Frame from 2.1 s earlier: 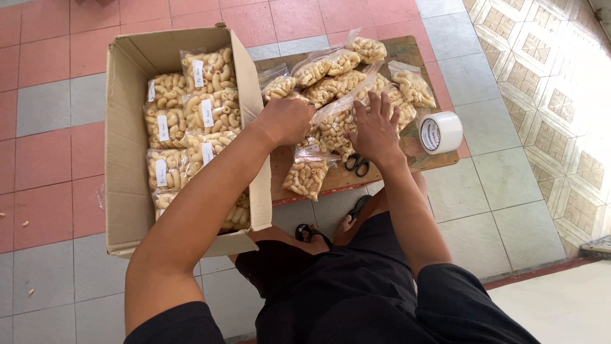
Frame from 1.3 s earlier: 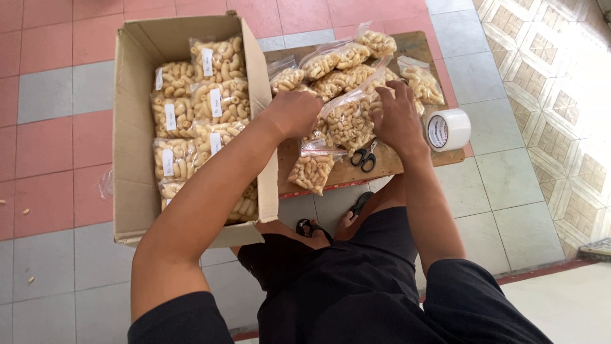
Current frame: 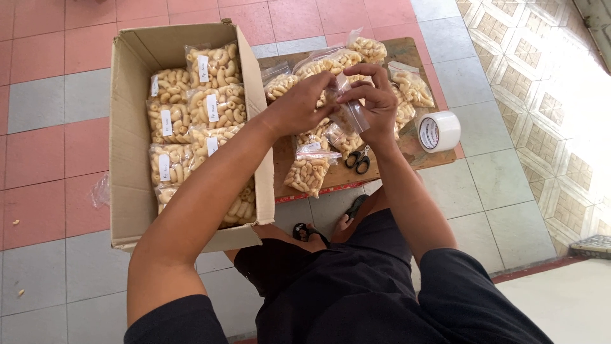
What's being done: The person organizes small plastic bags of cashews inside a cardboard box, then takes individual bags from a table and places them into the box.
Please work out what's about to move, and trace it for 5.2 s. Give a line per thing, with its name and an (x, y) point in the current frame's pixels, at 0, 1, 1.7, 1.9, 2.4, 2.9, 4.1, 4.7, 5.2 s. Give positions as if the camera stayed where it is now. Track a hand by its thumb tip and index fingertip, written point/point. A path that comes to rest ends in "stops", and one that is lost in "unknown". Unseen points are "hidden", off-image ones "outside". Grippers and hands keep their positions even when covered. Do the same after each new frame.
labeled clear bag of cashews: (342, 110) (339, 105) (344, 102) (344, 100) (343, 82) (356, 66) (329, 76) (302, 69) (151, 131)
left hand: (338, 109)/(337, 89) (342, 82)/(331, 64) (344, 113)/(342, 88) (342, 104)/(339, 93) (338, 77)/(328, 54) (343, 97)/(328, 34) (309, 113)/(302, 64) (226, 114)/(216, 91) (88, 127)/(75, 111)
right hand: (337, 92)/(338, 101) (372, 81)/(369, 77) (369, 88)/(397, 70) (335, 108)/(341, 83) (330, 109)/(367, 71) (349, 87)/(378, 56) (332, 90)/(353, 54) (312, 83)/(323, 53) (181, 124)/(165, 91)

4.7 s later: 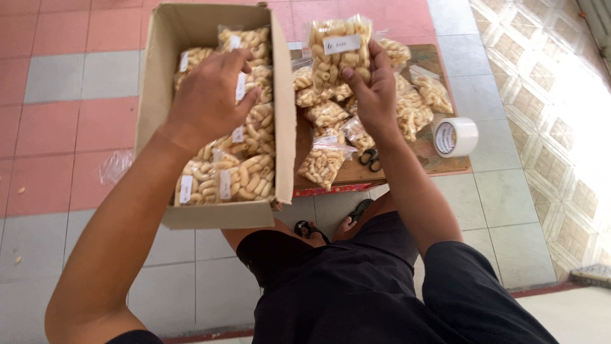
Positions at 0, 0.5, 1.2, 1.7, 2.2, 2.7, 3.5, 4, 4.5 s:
labeled clear bag of cashews: (341, 53) (198, 92) (192, 178) (195, 183) (192, 186) (190, 177) stops
left hand: (258, 92)/(252, 68) (126, 89)/(116, 71) (179, 178)/(176, 145) (188, 196)/(179, 155) (182, 181)/(179, 146) (233, 138)/(232, 115) (361, 102)/(353, 92) (338, 128)/(344, 125) (345, 119)/(350, 120)
right hand: (345, 70)/(358, 43) (215, 95)/(205, 61) (195, 181)/(189, 170) (203, 191)/(190, 165) (205, 188)/(192, 179) (252, 134)/(238, 113) (366, 104)/(364, 86) (349, 132)/(342, 95) (352, 115)/(355, 91)

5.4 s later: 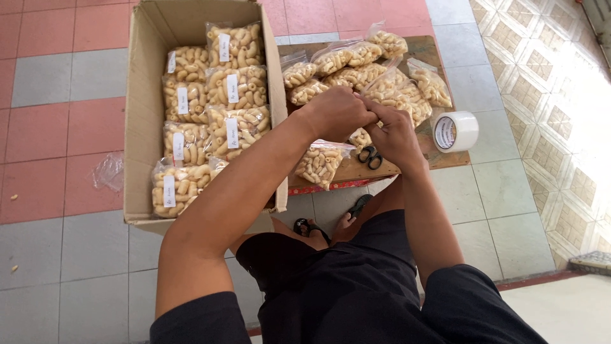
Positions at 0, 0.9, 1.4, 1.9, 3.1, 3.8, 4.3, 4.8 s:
labeled clear bag of cashews: (388, 92) (387, 92) (383, 76) (359, 72) (364, 93) (363, 86) (360, 79) (356, 77)
left hand: (353, 122)/(364, 119) (352, 109)/(354, 101) (362, 58)/(342, 23) (349, 72)/(348, 72) (370, 58)/(355, 46) (368, 60)/(357, 63) (367, 57)/(359, 62) (353, 47)/(351, 46)
right hand: (359, 114)/(357, 97) (378, 115)/(397, 87) (393, 100)/(411, 77) (370, 105)/(411, 71) (385, 75)/(391, 69) (399, 75)/(416, 63) (358, 76)/(359, 62) (341, 91)/(355, 49)

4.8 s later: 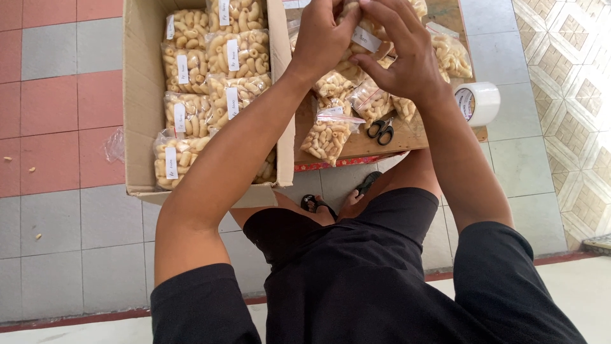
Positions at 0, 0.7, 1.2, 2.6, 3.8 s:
labeled clear bag of cashews: (365, 38) (356, 29) (355, 32) (357, 42) (365, 43)
left hand: (363, 4)/(361, 2) outside outside outside (355, 4)/(351, 8)
right hand: (348, 54)/(365, 4) (339, 74)/outside (333, 69)/outside (329, 76)/(380, 5) (345, 72)/(390, 10)

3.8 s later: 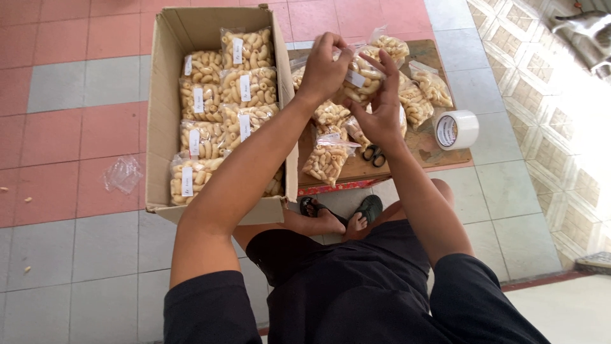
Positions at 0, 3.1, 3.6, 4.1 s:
labeled clear bag of cashews: (360, 77) (374, 39) (207, 71) (193, 145)
left hand: (351, 47)/(347, 50) (346, 51)/(343, 37) (154, 73)/(153, 77) (148, 122)/(144, 111)
right hand: (344, 101)/(381, 52) (390, 28)/(413, 11) (228, 82)/(211, 42) (200, 155)/(181, 143)

